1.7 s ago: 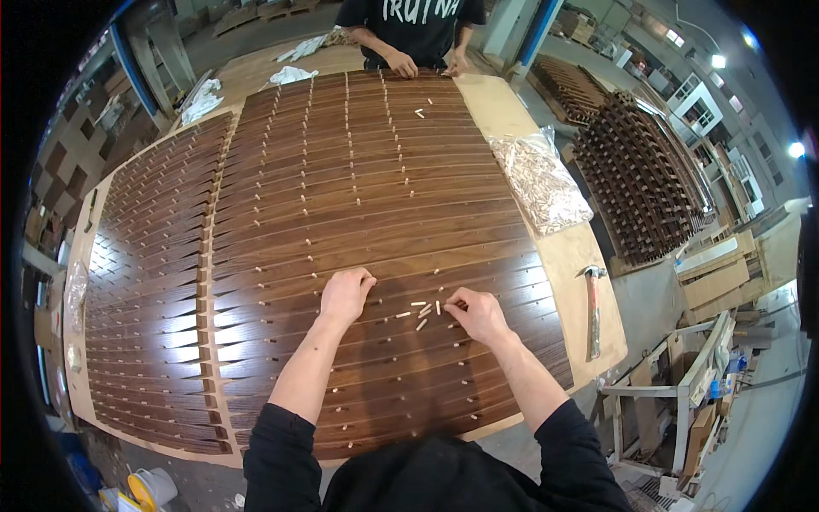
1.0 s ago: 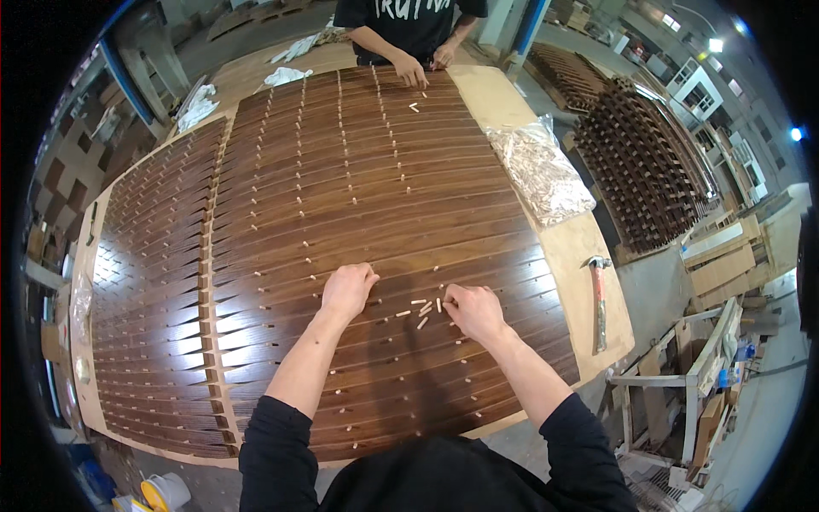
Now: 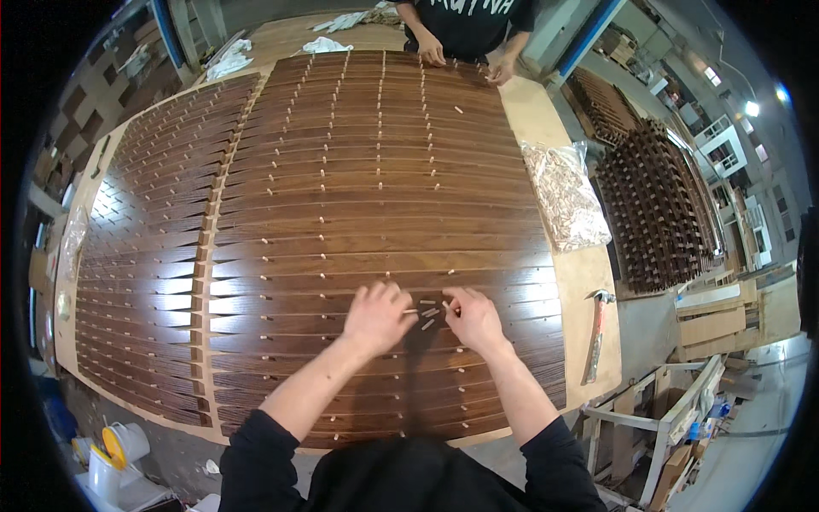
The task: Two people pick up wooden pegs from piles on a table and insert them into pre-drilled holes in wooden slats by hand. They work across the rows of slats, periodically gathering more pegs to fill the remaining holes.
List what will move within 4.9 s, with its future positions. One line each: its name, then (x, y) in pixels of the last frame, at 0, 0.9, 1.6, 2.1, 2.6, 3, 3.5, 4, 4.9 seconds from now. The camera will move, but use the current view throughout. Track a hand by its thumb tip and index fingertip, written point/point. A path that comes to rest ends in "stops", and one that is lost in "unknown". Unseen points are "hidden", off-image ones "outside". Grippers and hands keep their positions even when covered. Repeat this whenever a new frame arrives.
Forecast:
wooden peg: (447, 306) (447, 250) (448, 246) (449, 244) (449, 244) (449, 244) (449, 244) (449, 244) hidden
wooden peg: (409, 311) hidden (381, 248) (387, 252) (387, 254) (387, 254) (387, 254) hidden hidden
wooden peg: (427, 302) (427, 302) (433, 266) (453, 240) (448, 238) (444, 236) (445, 233) hidden hidden
wooden peg: hidden hidden (430, 320) (430, 320) (430, 320) (430, 320) (426, 316) (367, 241) (378, 228)
wooden peg: hidden hidden (436, 325) (436, 325) (436, 325) (436, 325) (440, 318) (439, 256) (440, 231)
wooden peg: hidden hidden (428, 332) (428, 332) (428, 332) (428, 332) (428, 332) (428, 332) (417, 269)
left hand: (412, 319)/(404, 303) (409, 276)/(410, 269) (379, 250)/(378, 249) (389, 261)/(381, 259) (371, 275)/(368, 267) (427, 330)/(425, 317) (420, 318)/(416, 314) (364, 244)/(361, 241) (373, 236)/(374, 237)
right hand: (450, 307)/(446, 295) (450, 257)/(452, 255) (432, 273)/(428, 263) (458, 239)/(460, 238) (441, 237)/(448, 237) (441, 244)/(445, 240) (442, 320)/(442, 311) (436, 259)/(438, 251) (419, 242)/(418, 227)

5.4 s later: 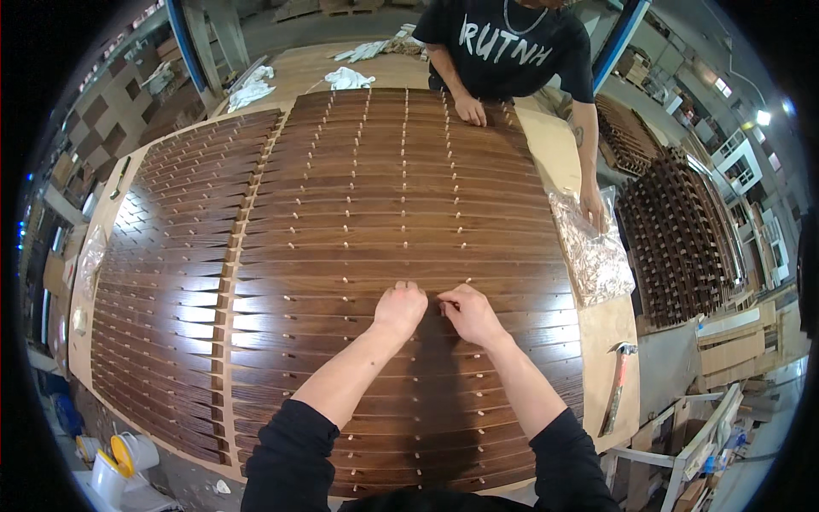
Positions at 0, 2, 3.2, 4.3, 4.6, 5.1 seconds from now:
handful of wooden pegs: hidden hidden hidden hidden (612, 211) (490, 414)
left hand: (412, 306)/(410, 300) (630, 309)/(638, 277) (439, 457)/(422, 443) (454, 448)/(437, 432) stops
right hand: (444, 307)/(441, 297) (535, 454)/(536, 445) (596, 217)/(594, 213) (578, 194)/(575, 200) (602, 178)/(594, 184) (462, 362)/(459, 369)

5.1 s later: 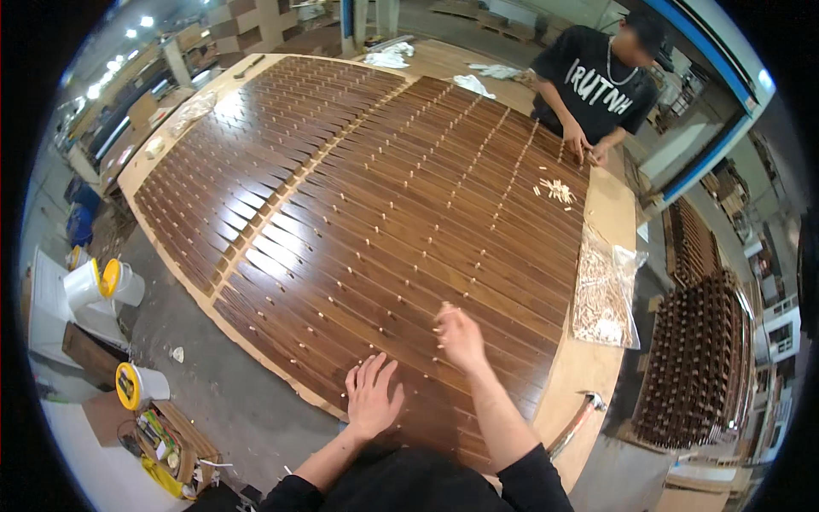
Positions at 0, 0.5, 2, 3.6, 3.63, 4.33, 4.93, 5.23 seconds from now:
handful of wooden pegs: (442, 330) (401, 337) (412, 348) stops
wooden peg: hidden hidden (422, 181) (400, 152) stops
wooden peg: hidden hidden hidden (402, 328) (403, 326) (356, 182) (367, 172) (367, 176)
wooden peg: hidden hidden hidden hidden hidden hidden (420, 314) (416, 227)
left hand: (400, 389)/(394, 364) (381, 375)/(386, 357) (344, 209)/(345, 207) (387, 339)/(388, 333) (387, 338)/(388, 332) (355, 182)/(354, 182) (355, 182)/(358, 179) (366, 187)/(367, 186)
right hand: (446, 308)/(440, 318) (413, 332)/(417, 319) (451, 227)/(454, 229) (409, 332)/(412, 326) (410, 331)/(413, 326) (410, 337)/(415, 328) (414, 326)/(415, 318) (424, 236)/(427, 236)

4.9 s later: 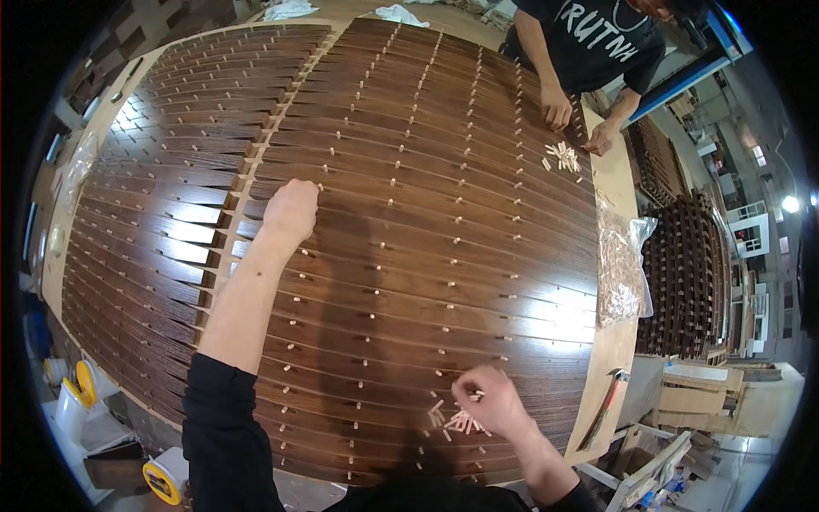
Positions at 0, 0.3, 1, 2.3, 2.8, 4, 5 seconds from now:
wooden peg: (319, 187) (322, 192) (329, 205) hidden hidden hidden hidden
wooden peg: (476, 396) (433, 279) (385, 219) (466, 258) (466, 258) hidden hidden
wooden peg: hidden hidden hidden (536, 363) (514, 247) (513, 313) hidden
wooden peg: hidden hidden hidden hidden hidden (426, 385) (403, 376)
left hand: (307, 207)/(309, 201) (324, 207)/(323, 204) (330, 210)/(319, 206) (432, 408)/(426, 402) (425, 406)/(423, 403) (420, 389)/(417, 386) (405, 383)/(402, 373)
right hand: (461, 391)/(460, 384) (439, 279)/(440, 273) (384, 226)/(394, 223) (528, 362)/(531, 358) (510, 249)/(507, 245) (504, 408)/(511, 396) (497, 418)/(502, 405)

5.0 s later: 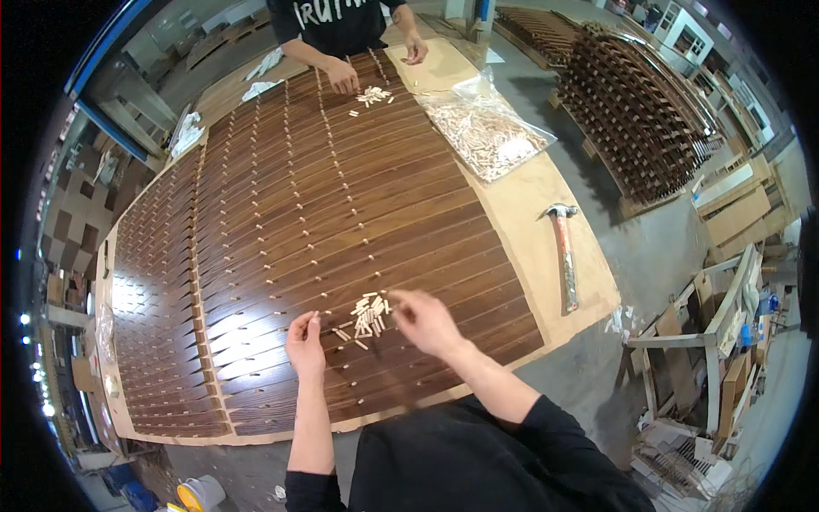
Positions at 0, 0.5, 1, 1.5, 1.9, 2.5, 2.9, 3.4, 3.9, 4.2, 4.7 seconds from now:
wooden peg: (316, 315) (467, 362) hidden hidden hidden hidden hidden hidden hidden hidden hidden
wooden peg: (385, 293) (517, 327) (520, 338) hidden hidden hidden hidden hidden hidden hidden hidden
wooden peg: hidden hidden hidden hidden hidden hidden hidden hidden (392, 325) (410, 341) (457, 316)
wooden peg: hidden hidden hidden hidden hidden hidden hidden hidden (360, 337) (363, 330) (379, 342)
left hand: (319, 319)/(316, 314) (465, 362)/(459, 359) (474, 354)/(466, 352) (475, 355)/(465, 355) (476, 361)/(468, 360) (476, 373)/(475, 358) (350, 339)/(343, 321) (357, 343)/(355, 334) (355, 343)/(352, 339) (361, 332)/(356, 329) (376, 350)/(372, 348)
right hand: (404, 312)/(401, 298) (521, 330)/(521, 323) (524, 339)/(525, 335) (514, 340)/(522, 340) (514, 341)/(522, 342) (517, 341)/(524, 341) (427, 337)/(429, 330) (383, 331)/(382, 323) (399, 335)/(398, 324) (426, 337)/(427, 327) (461, 319)/(463, 316)

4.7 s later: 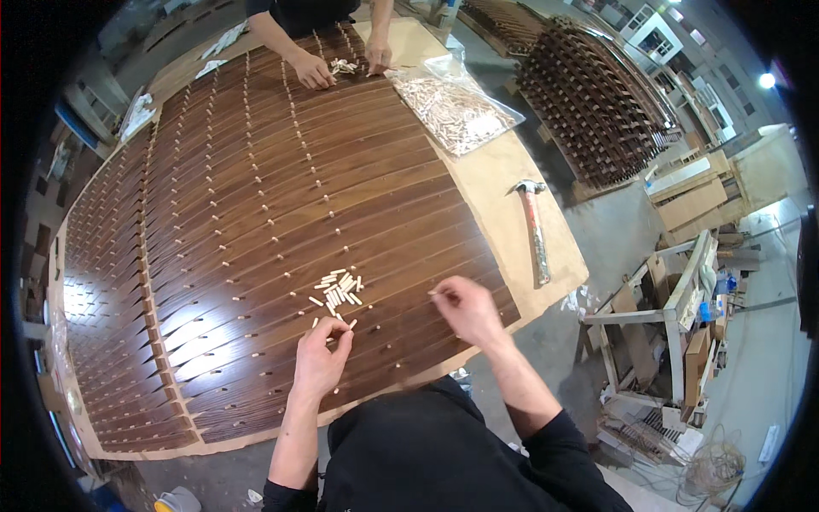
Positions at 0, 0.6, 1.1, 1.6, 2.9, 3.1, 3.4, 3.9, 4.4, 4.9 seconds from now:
wooden peg: (433, 293) (490, 298) (482, 298) hidden hidden hidden hidden hidden hidden hidden
wooden peg: (352, 325) (424, 326) (445, 314) hidden hidden hidden hidden hidden hidden hidden
wooden peg: hidden hidden hidden hidden (456, 288) (445, 297) (444, 297) (442, 298) (441, 298) hidden
wooden peg: hidden hidden hidden hidden (337, 318) (337, 318) (348, 312) (401, 328) (483, 280) (478, 277)
left hand: (350, 334)/(345, 332) (422, 328)/(416, 323) (444, 316)/(439, 312) (449, 322)/(448, 320) (326, 326)/(319, 324) (328, 318)/(322, 315) (344, 316)/(339, 313) (400, 334)/(397, 323) (356, 327)/(352, 305) (334, 324)/(332, 320)
right hand: (437, 296)/(438, 292) (495, 299)/(498, 297) (484, 303)/(489, 300) (498, 300)/(501, 292) (459, 286)/(462, 281) (449, 296)/(449, 292) (447, 305)/(449, 303) (411, 327)/(411, 313) (483, 282)/(484, 273) (482, 281)/(482, 274)

